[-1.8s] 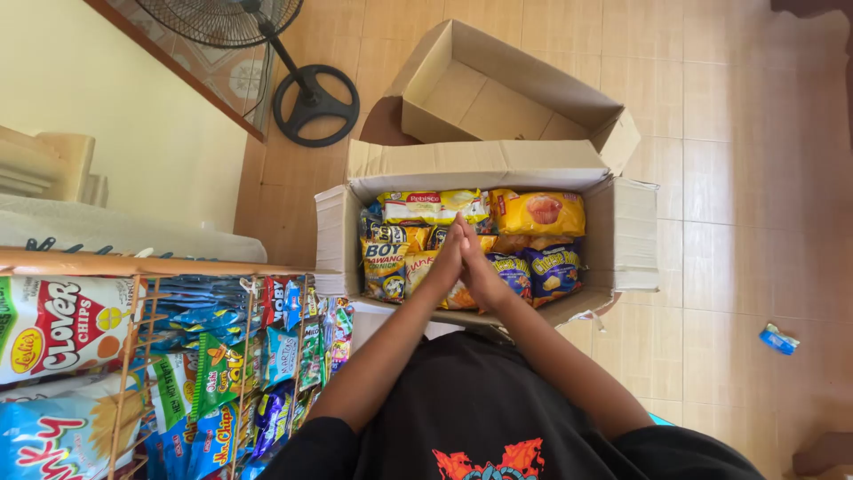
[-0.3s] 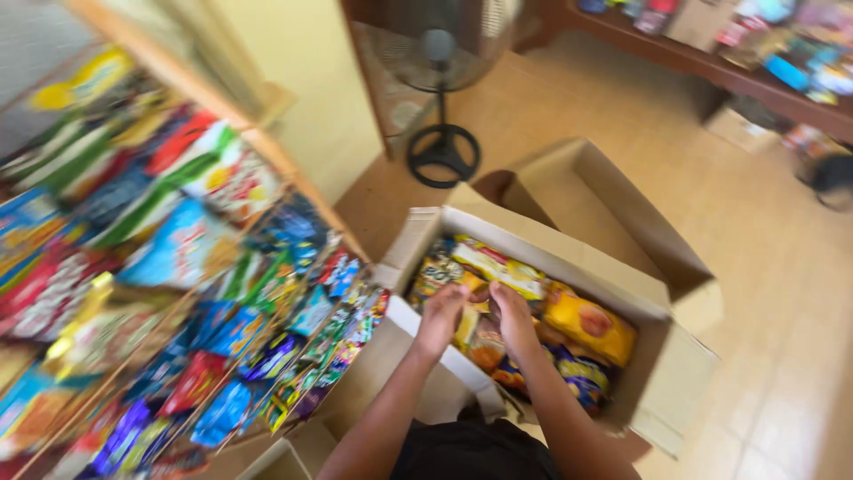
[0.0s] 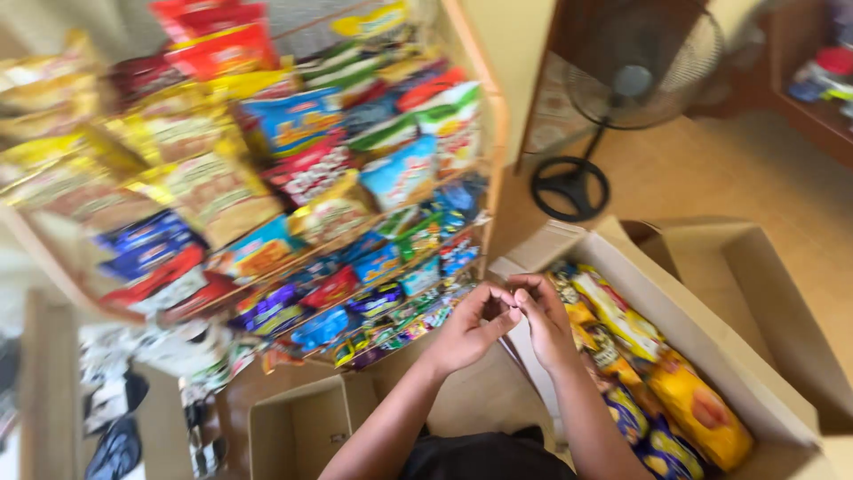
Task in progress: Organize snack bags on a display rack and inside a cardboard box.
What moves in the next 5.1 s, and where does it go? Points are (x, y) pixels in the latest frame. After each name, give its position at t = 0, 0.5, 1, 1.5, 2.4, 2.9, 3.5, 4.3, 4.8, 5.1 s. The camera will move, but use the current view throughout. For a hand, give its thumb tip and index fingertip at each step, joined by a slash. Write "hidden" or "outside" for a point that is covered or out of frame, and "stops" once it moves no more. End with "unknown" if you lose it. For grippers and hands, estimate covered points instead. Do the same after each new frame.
gold Crispy Patata snack bag: (73, 189) (73, 189) (107, 172) (32, 179) (330, 312) (516, 314) (593, 282) (587, 241) (590, 244) (597, 248)
left hand: (515, 317)/(511, 307) (221, 279)/(200, 252) (94, 208)/(35, 184) (79, 208)/(44, 183) (311, 279)/(331, 280) (500, 295)/(493, 282) (570, 285)/(567, 261) (547, 296)/(564, 267) (547, 306)/(569, 268) (575, 295)/(578, 280)
right hand: (520, 292)/(512, 281) (280, 292)/(270, 245) (137, 208)/(154, 160) (85, 240)/(59, 165) (360, 341)/(372, 281) (515, 338)/(530, 322) (578, 311)/(592, 314) (581, 264)/(610, 257) (576, 276)/(586, 261) (585, 298)/(597, 288)

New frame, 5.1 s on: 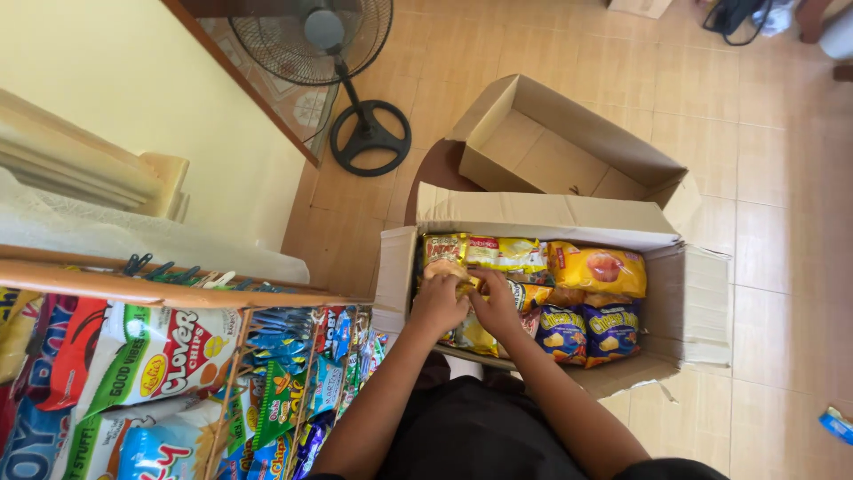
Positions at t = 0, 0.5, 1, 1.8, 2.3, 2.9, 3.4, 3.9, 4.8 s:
gold Crispy Patata snack bag: outside outside outside outside outside outside outside outside (438, 403)
left hand: (464, 300)/(454, 280) (523, 312)/(522, 301) (495, 308)/(496, 306) outside outside outside outside outside (405, 409)/(400, 384)
right hand: (472, 291)/(473, 273) (533, 297)/(528, 289) (528, 310)/(521, 299) (377, 429)/(375, 443) outside outside outside outside (462, 398)/(444, 371)

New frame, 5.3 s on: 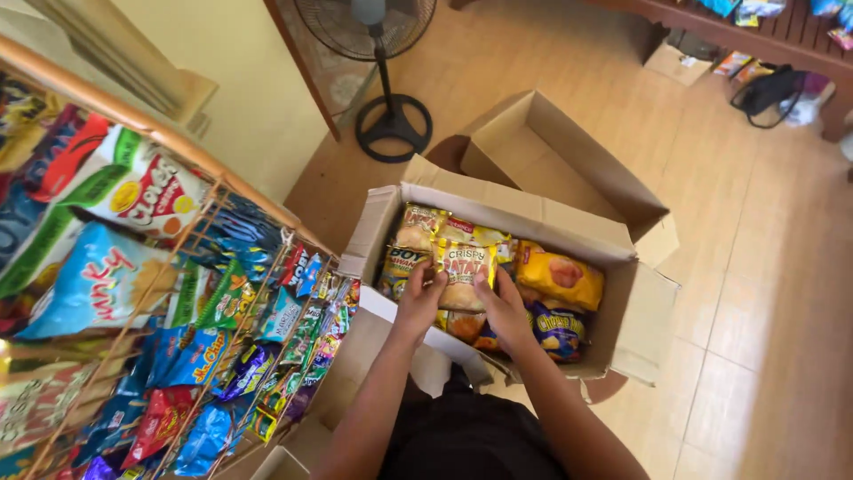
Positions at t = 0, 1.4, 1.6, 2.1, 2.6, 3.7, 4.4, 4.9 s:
gold Crispy Patata snack bag: (464, 273) (454, 228) (455, 228) (453, 229) (461, 231) stops
left hand: (444, 274)/(440, 261) (424, 232)/(425, 203) (413, 224)/(424, 207) (415, 231)/(426, 209) (446, 245)/(448, 236) (395, 263)/(415, 263) (149, 397)/(151, 364) outside
right hand: (480, 274)/(473, 265) (452, 245)/(448, 222) (454, 249)/(448, 224) (450, 245)/(444, 224) (463, 257)/(467, 252) (462, 251)/(446, 250) (178, 370)/(155, 360) outside

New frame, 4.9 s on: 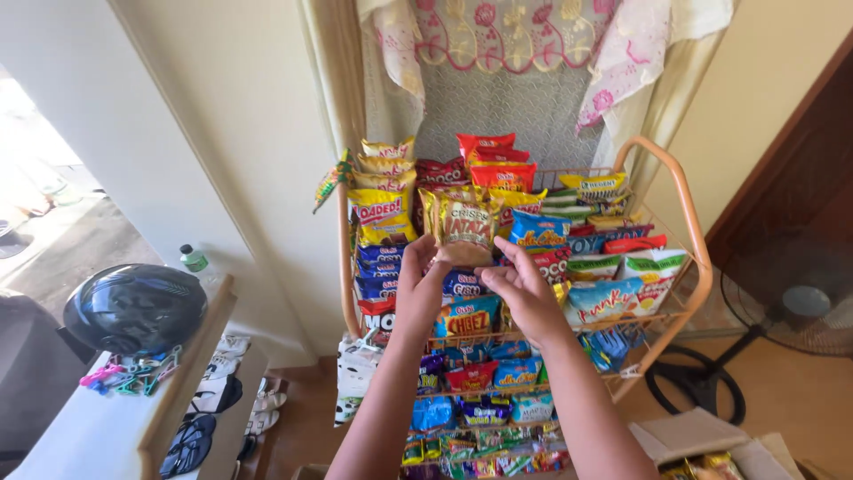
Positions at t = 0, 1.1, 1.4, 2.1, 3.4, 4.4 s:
gold Crispy Patata snack bag: (465, 231) (468, 357) (498, 426) outside outside outside
left hand: (445, 260)/(435, 239) (448, 354)/(446, 328) (471, 404)/(478, 389) (578, 456)/(590, 453) outside outside
right hand: (490, 272)/(494, 242) (490, 337)/(481, 330) (523, 404)/(512, 388) outside outside outside

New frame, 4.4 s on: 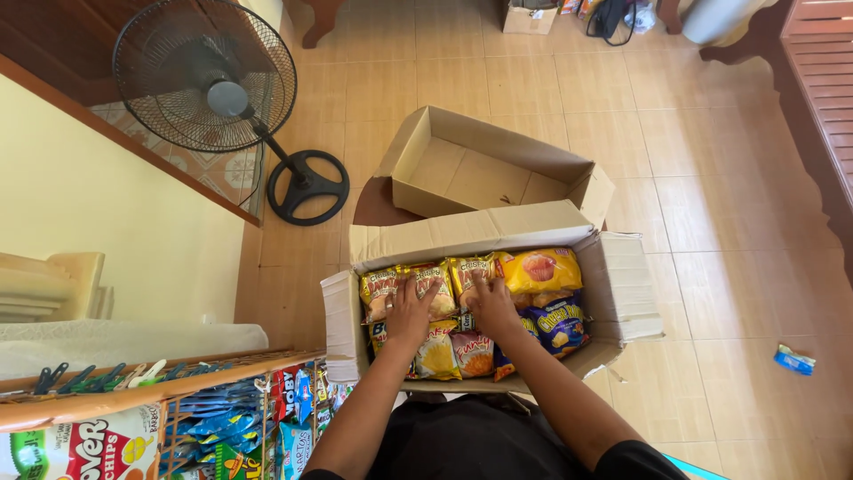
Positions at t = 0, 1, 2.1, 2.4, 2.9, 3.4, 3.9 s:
left hand: (429, 314)/(438, 281) (456, 332)/(440, 278) (456, 330)/(440, 279) (456, 322)/(444, 283) (492, 307)/(492, 297) (501, 325)/(495, 314) (460, 372)/(450, 361)
right hand: (470, 301)/(476, 270) (459, 306)/(463, 272) (456, 310)/(463, 271) (458, 315)/(458, 277) (493, 316)/(481, 304) (502, 322)/(494, 326) (461, 362)/(454, 367)

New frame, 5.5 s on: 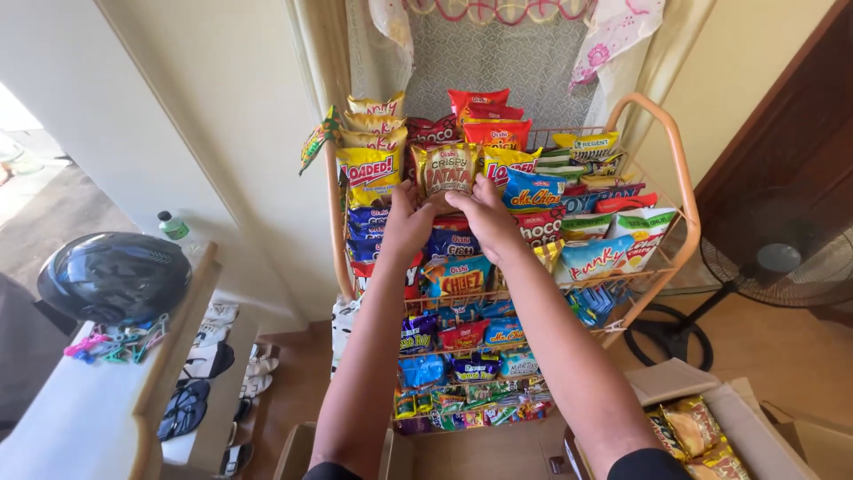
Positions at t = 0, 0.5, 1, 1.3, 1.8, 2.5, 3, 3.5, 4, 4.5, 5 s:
gold Crispy Patata snack bag: (446, 173) (467, 243) (536, 368) (530, 394) (580, 435) outside outside outside outside outside outside
left hand: (433, 203)/(412, 180) (471, 263)/(460, 232) (499, 340)/(506, 347) (502, 364)/(512, 377) (551, 398)/(561, 410) outside outside outside outside outside outside
right hand: (452, 193)/(468, 172) (493, 244)/(515, 194) (567, 378)/(557, 368) (560, 400)/(558, 394) (577, 449)/(604, 441) outside outside outside outside outside outside

